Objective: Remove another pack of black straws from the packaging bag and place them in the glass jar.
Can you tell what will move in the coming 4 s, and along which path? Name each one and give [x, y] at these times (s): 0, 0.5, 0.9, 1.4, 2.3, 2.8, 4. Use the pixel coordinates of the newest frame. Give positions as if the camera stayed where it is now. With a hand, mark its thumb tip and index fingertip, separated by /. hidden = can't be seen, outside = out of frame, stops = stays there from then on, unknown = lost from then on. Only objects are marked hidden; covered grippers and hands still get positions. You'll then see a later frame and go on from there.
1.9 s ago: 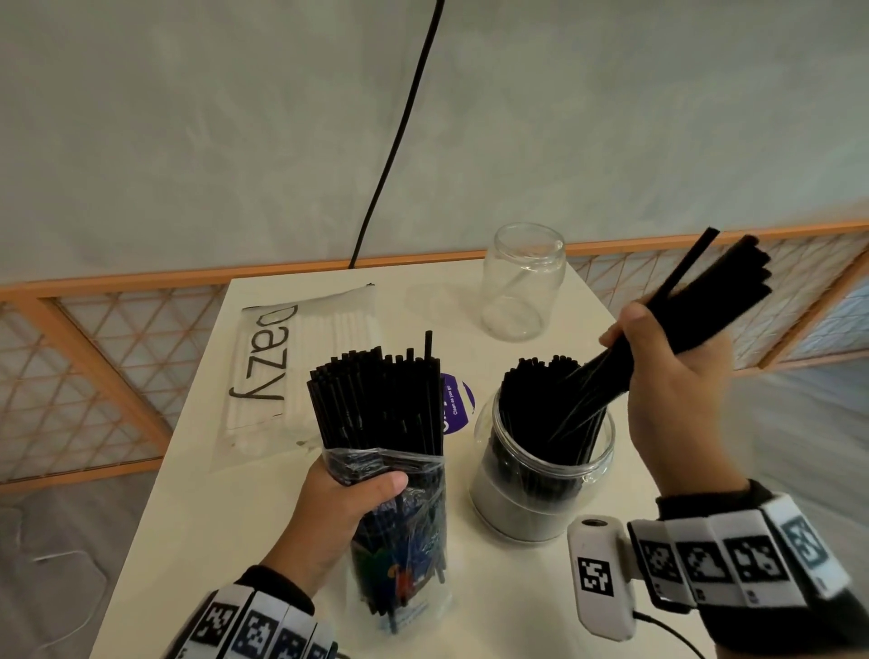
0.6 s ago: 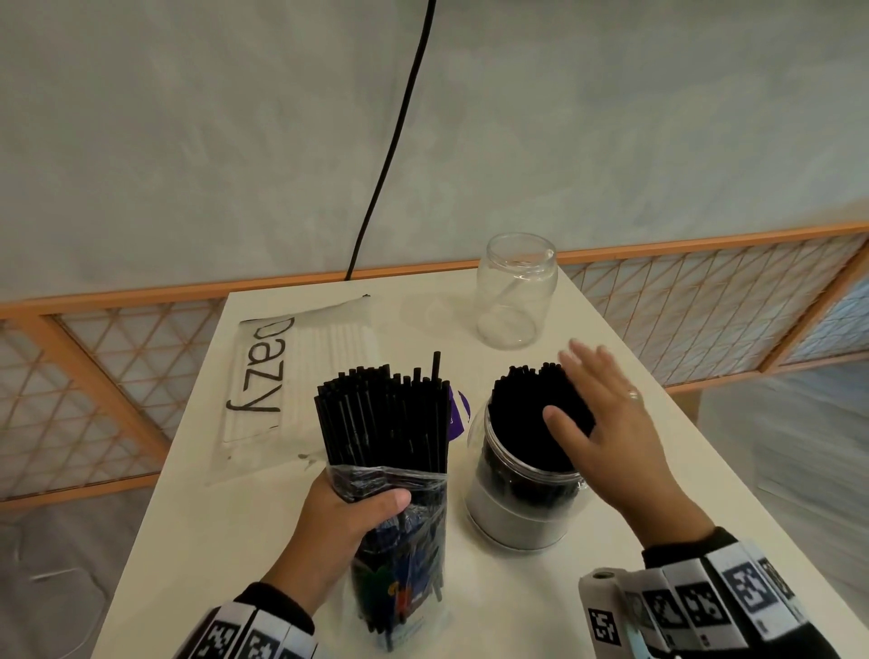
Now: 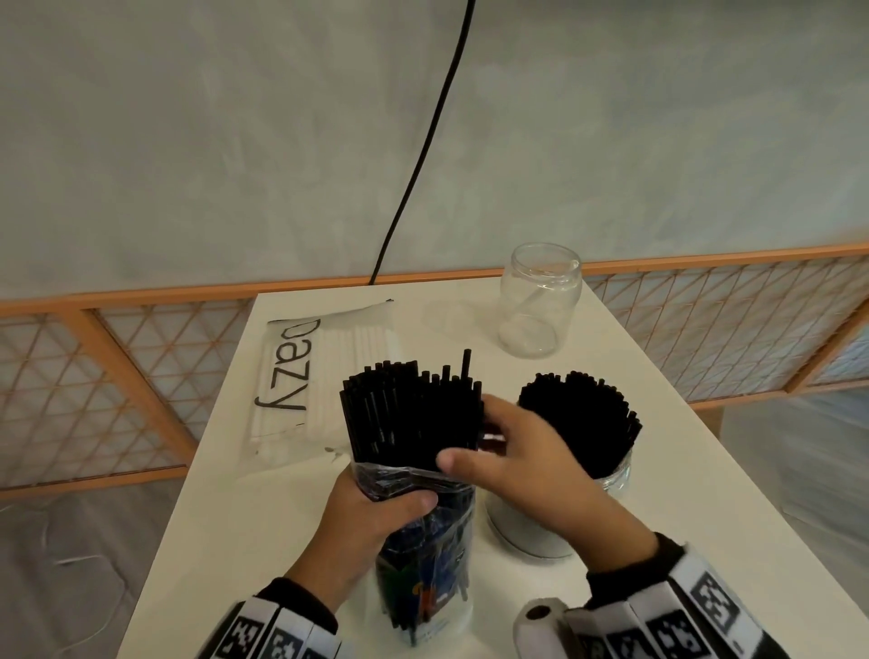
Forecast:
clear printed plastic straw bag: [422, 554] [418, 559] [418, 557] [410, 550] [417, 556] [413, 560] [397, 563]
bunch of black straws: hidden [464, 423] [485, 393] [645, 330] [635, 389] hidden hidden
left hand: [439, 508]/[435, 460] [430, 516]/[428, 456] [426, 516]/[420, 462] [414, 503]/[412, 467] [432, 541]/[410, 480] [426, 543]/[408, 480] [420, 546]/[406, 473]
right hand: [433, 457]/[435, 409] [418, 411]/[419, 395] [457, 348]/[476, 380] [652, 269]/[638, 314] [597, 356]/[608, 367] [552, 373]/[582, 307] [398, 540]/[400, 453]

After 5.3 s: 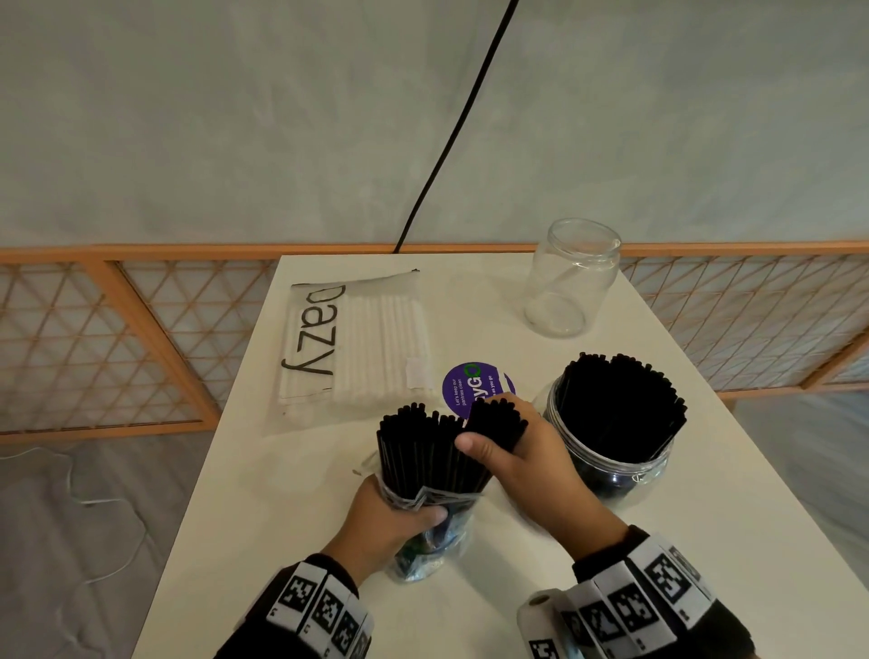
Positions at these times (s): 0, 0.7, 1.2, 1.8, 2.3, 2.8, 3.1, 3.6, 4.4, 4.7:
bunch of black straws: [486, 446] [555, 383] [722, 355] [699, 370] hidden hidden hidden hidden hidden hidden
bunch of black straws: hidden hidden hidden hidden hidden hidden hidden [452, 461] [471, 453] [499, 445]
left hand: [447, 519]/[431, 467] [433, 506]/[426, 469] [435, 502]/[424, 468] [439, 504]/[424, 468] [434, 505]/[425, 473] [433, 501]/[423, 469] [434, 505]/[420, 471] [438, 515]/[422, 473] [446, 510]/[436, 472] [440, 507]/[433, 478]
right hand: [454, 434]/[468, 427] [546, 339]/[547, 352] [742, 286]/[756, 303] [675, 324]/[683, 334] [600, 422]/[644, 347] [559, 428]/[571, 353] [555, 413]/[558, 361] [422, 499]/[432, 449] [436, 459]/[448, 438] [466, 434]/[481, 430]

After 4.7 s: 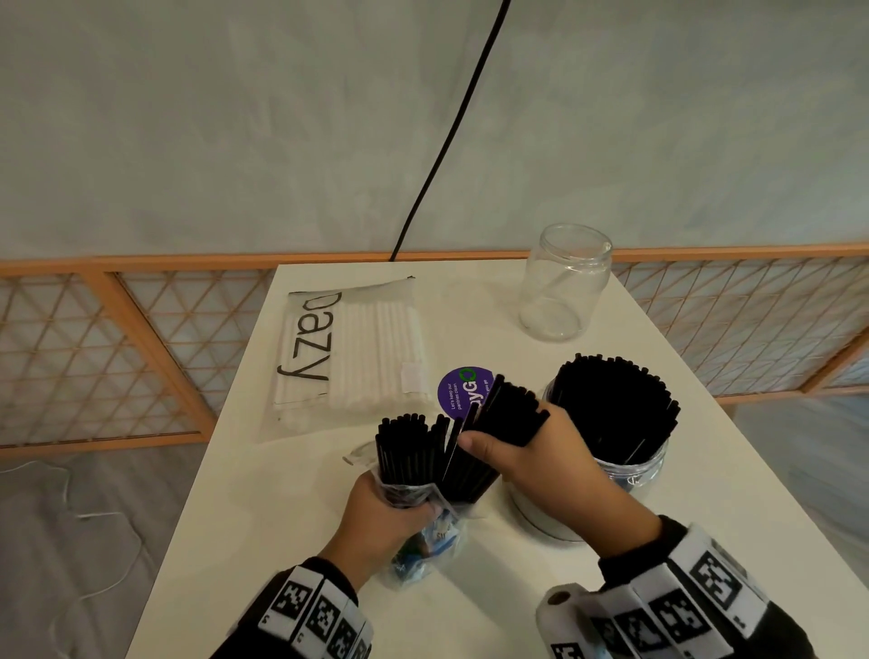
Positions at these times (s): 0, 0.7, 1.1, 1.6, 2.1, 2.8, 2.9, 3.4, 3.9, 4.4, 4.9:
clear printed plastic straw bag: [424, 535] [430, 531] [460, 526] [489, 529] [488, 535] [486, 532] [484, 532] [463, 522] [425, 521] [429, 534] [440, 534]
bunch of black straws: [489, 442] [627, 371] [713, 359] [708, 326] [642, 348] hidden hidden hidden hidden hidden hidden
left hand: [433, 509]/[427, 480] [441, 498]/[428, 473] [467, 491]/[456, 474] [493, 495]/[479, 470] [488, 501]/[472, 476] [493, 496]/[475, 480] [494, 498]/[475, 481] [469, 491]/[461, 464] [427, 487]/[421, 459] [452, 514]/[434, 467] [453, 516]/[446, 485]
right hand: [456, 432]/[471, 427] [588, 338]/[607, 345] [692, 318]/[704, 325] [678, 294]/[688, 304] [608, 344]/[611, 346] [602, 374]/[586, 292] [578, 389]/[556, 329] [565, 401]/[556, 344] [467, 479]/[486, 489] [405, 511]/[422, 423] [435, 488]/[443, 428]

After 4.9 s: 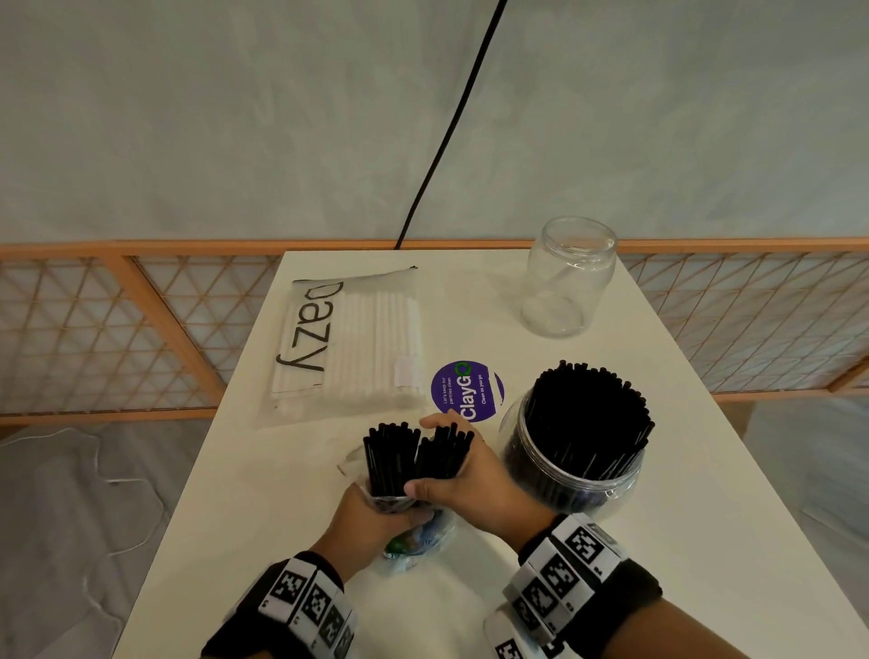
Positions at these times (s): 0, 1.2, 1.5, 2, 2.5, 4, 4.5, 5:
clear printed plastic straw bag: [415, 530] [442, 529] [438, 531] [445, 533] [451, 529] [461, 511] [465, 532] [476, 532]
bunch of black straws: [441, 462] [685, 353] [633, 352] [626, 334] [635, 364] hidden hidden hidden
bunch of black straws: hidden hidden hidden hidden hidden hidden [454, 446] [487, 440]
left hand: [430, 513]/[424, 483] [446, 496]/[441, 489] [444, 500]/[441, 493] [447, 505]/[442, 492] [453, 502]/[447, 487] [474, 499]/[460, 466] [482, 519]/[477, 471] [486, 505]/[485, 492]
right hand: [409, 488]/[423, 428] [657, 313]/[649, 314] [580, 324]/[587, 327] [582, 307]/[581, 313] [592, 353]/[597, 340] [463, 463]/[437, 421] [417, 469]/[445, 452] [446, 472]/[455, 432]

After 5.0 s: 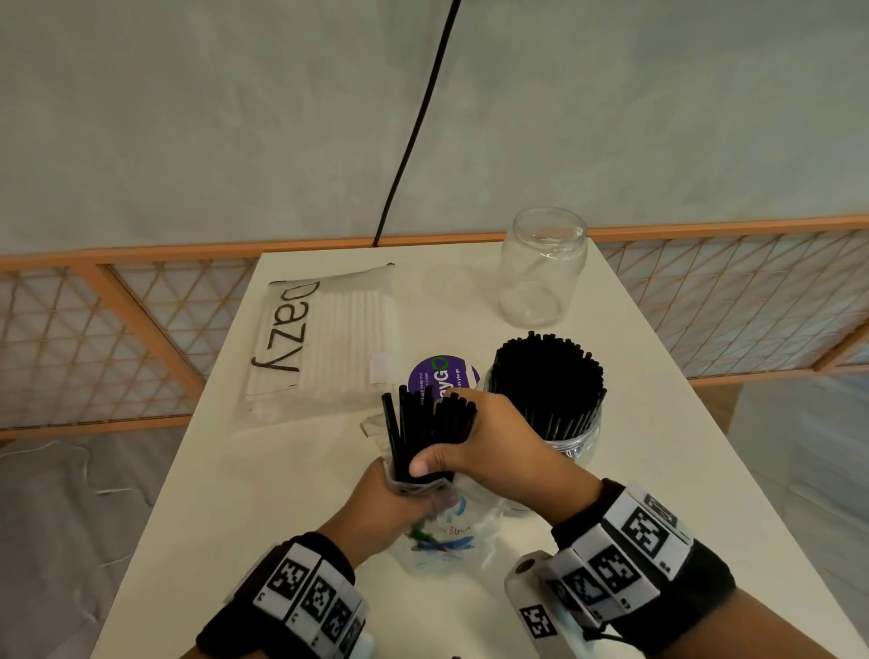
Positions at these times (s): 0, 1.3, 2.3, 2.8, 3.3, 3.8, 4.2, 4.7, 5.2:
bunch of black straws: [445, 432] [621, 301] [635, 296] [588, 334] [615, 325] [680, 291] [630, 327] [692, 289] [658, 310]
left hand: [454, 497]/[451, 484] [438, 478]/[441, 477] [446, 476]/[448, 475] [448, 475]/[447, 472] [453, 476]/[449, 476] [452, 478]/[452, 477] [453, 478]/[451, 477] [453, 477]/[451, 475] [446, 475]/[448, 475]
right hand: [404, 466]/[415, 426] [620, 238]/[631, 251] [614, 242]/[625, 248] [544, 307]/[552, 301] [571, 297]/[575, 299] [664, 227]/[687, 240] [637, 256]/[645, 268] [726, 198]/[734, 210] [677, 234]/[684, 255]

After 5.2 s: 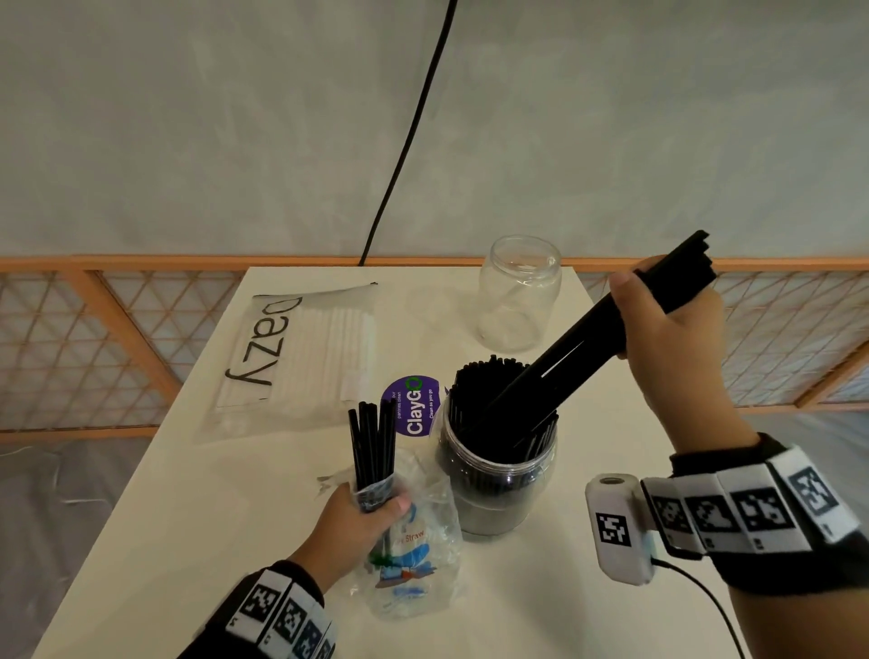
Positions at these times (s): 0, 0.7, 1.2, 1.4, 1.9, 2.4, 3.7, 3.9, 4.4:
clear printed plastic straw bag: [405, 545] [406, 548] [407, 549] [408, 550] [410, 548] [400, 549] [373, 559] [362, 566] [316, 568]
bunch of black straws: [597, 340] [537, 396] [503, 406] hidden hidden hidden hidden hidden hidden
bunch of black straws: [373, 457] [376, 458] [374, 460] [374, 460] [377, 461] [367, 460] [420, 408] [411, 402] [396, 395]
left hand: [404, 495]/[406, 495] [407, 499]/[406, 494] [407, 499]/[407, 495] [407, 498]/[407, 491] [411, 499]/[408, 495] [399, 499]/[399, 495] [413, 522]/[415, 494] [404, 514]/[404, 500] [378, 527]/[367, 512]
right hand: [615, 269]/[619, 289] [514, 369]/[529, 376] [480, 406]/[501, 358] [473, 415]/[489, 357] [451, 429]/[442, 371] [463, 429]/[451, 356] [378, 393]/[390, 410] [360, 423]/[368, 419] [344, 415]/[345, 427]

